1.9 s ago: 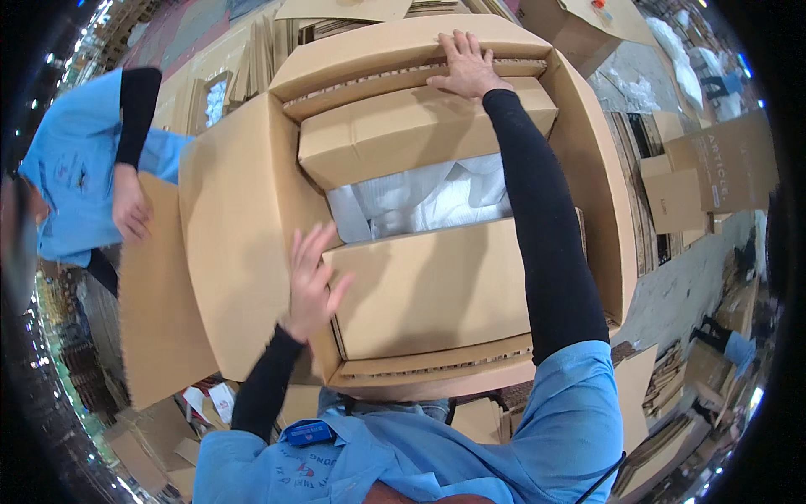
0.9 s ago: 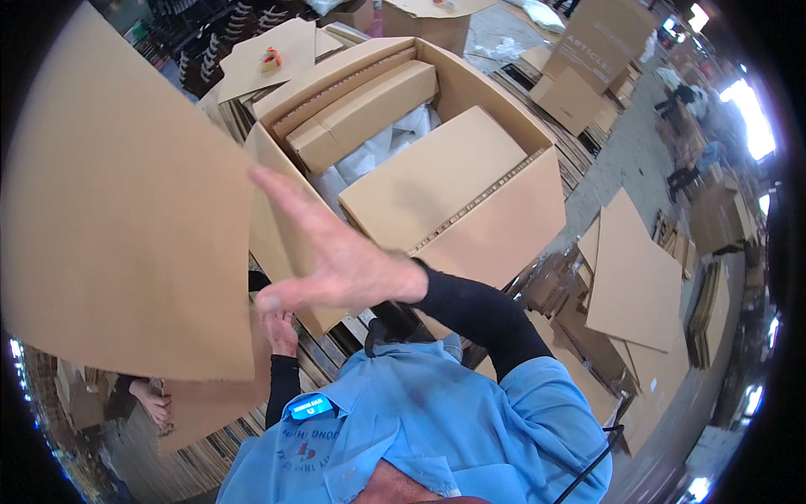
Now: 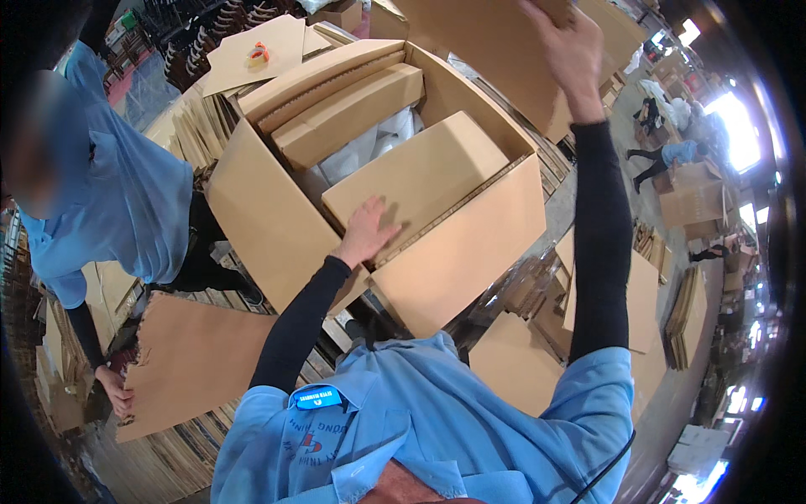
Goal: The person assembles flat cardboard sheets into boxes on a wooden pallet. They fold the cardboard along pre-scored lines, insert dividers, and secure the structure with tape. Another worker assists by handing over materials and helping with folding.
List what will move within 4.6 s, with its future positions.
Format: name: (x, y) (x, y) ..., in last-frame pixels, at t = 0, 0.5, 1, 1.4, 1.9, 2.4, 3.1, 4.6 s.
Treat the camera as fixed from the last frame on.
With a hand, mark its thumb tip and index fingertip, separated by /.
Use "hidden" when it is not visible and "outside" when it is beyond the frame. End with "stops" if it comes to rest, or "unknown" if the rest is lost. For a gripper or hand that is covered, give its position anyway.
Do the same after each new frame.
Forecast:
thick honeycomb cardboard panel: (497, 44) (522, 67) (518, 95) (530, 94) (493, 98) (475, 99) (469, 111) (469, 111)
thick honeycomb cardboard panel: (195, 363) (195, 363) (195, 363) (195, 363) (195, 363) (195, 363) (195, 363) (284, 162)
left hand: (393, 227)/(382, 203) (400, 253)/(391, 241) (399, 257)/(391, 239) (391, 255)/(386, 240) (389, 257)/(384, 242) (386, 257)/(382, 244) (360, 311)/(361, 309) (366, 272)/(356, 267)
right hand: (520, 7)/outside (566, 54)/(567, 49) (550, 108)/(555, 105) (601, 72)/(601, 68) (561, 127)/(560, 118) (505, 121)/(497, 102) (499, 122)/(498, 109) (358, 184)/(358, 168)

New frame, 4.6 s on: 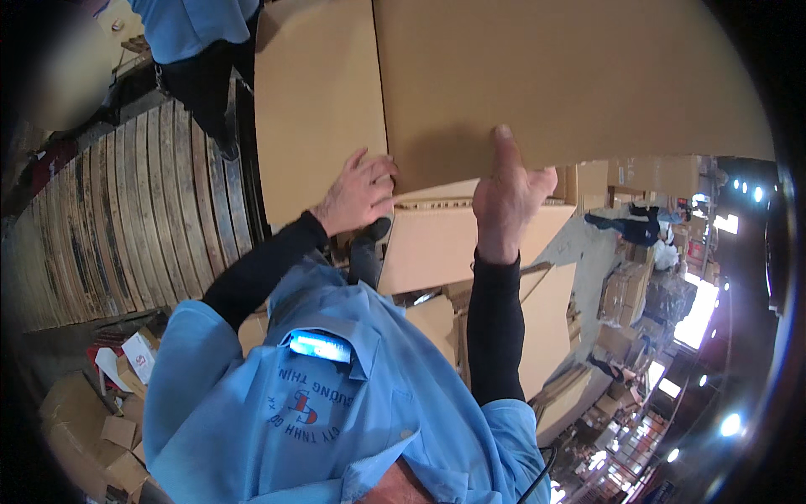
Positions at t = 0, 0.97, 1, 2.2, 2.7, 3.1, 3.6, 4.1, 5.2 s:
large open cardboard carton: (403, 208) (403, 208) (403, 208) (403, 208) (403, 208) (403, 208) (464, 118) (474, 116) (471, 116)
thick honeycomb cardboard panel: (554, 82) (358, 17) (347, 10) (416, 102) (359, 90) (365, 86) (359, 77) stops
left hand: (391, 200)/(385, 190) (425, 164)/(431, 133) (421, 165)/(427, 137) (454, 175)/(445, 90) (378, 140)/(377, 132) (392, 144)/(389, 129) (417, 166)/(423, 141) (412, 90)/(393, 81) (430, 54)/(437, 40)
right hand: (498, 134)/(510, 120) (406, 98)/(404, 81) (383, 108)/(380, 94) (529, 62)/(519, 25) (354, 178)/(374, 159) (396, 188)/(420, 171) (423, 215)/(440, 220) (443, 214)/(443, 210) (550, 187)/(569, 187)

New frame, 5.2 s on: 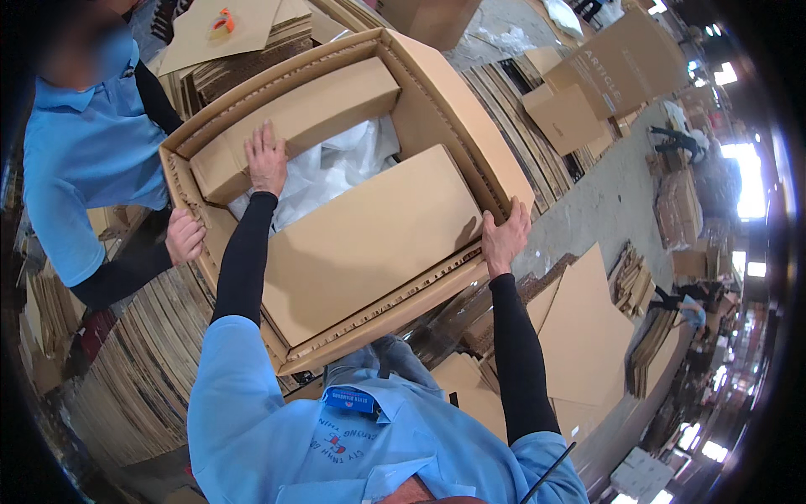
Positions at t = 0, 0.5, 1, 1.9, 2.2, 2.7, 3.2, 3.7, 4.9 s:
large open cardboard carton: (346, 202) (343, 202) (335, 207) (331, 201) (326, 194) (347, 199) (344, 194) (381, 191) hidden
large flat cardboard sheet: (586, 328) (586, 328) (586, 328) (586, 328) (586, 328) (586, 328) (586, 328) (586, 328) (567, 334)
left hand: (286, 154)/(281, 139) (290, 157)/(280, 138) (353, 202)/(329, 200) (300, 309)/(279, 306) (304, 308)/(293, 309) (313, 311)/(302, 306) (429, 274)/(425, 259) (493, 207)/(483, 195) (565, 217)/(571, 206)
right hand: (490, 215)/(517, 199) (489, 213)/(514, 198) (487, 211)/(512, 198) (475, 219)/(498, 196) (477, 217)/(503, 193) (480, 218)/(497, 199) (467, 220)/(483, 203) (626, 238)/(613, 216) (500, 355)/(488, 367)

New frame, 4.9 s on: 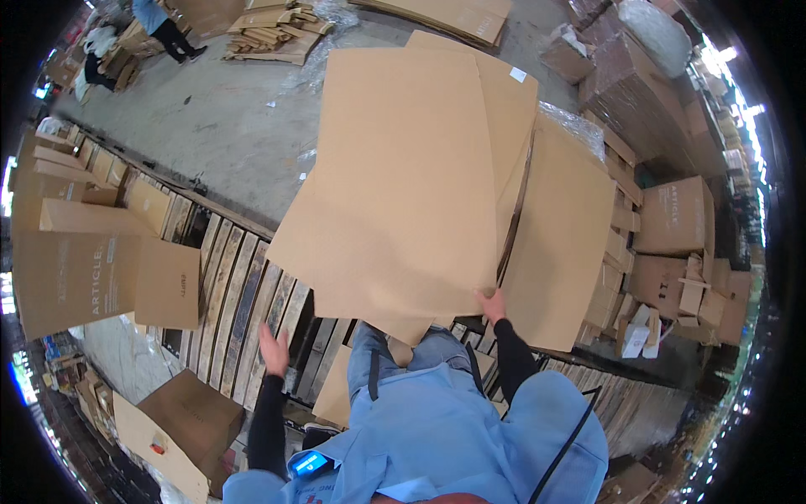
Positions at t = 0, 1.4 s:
left hand: (285, 332)/(265, 323) (320, 239)/(307, 231)
right hand: (475, 293)/(489, 287) (447, 323)/(455, 317)

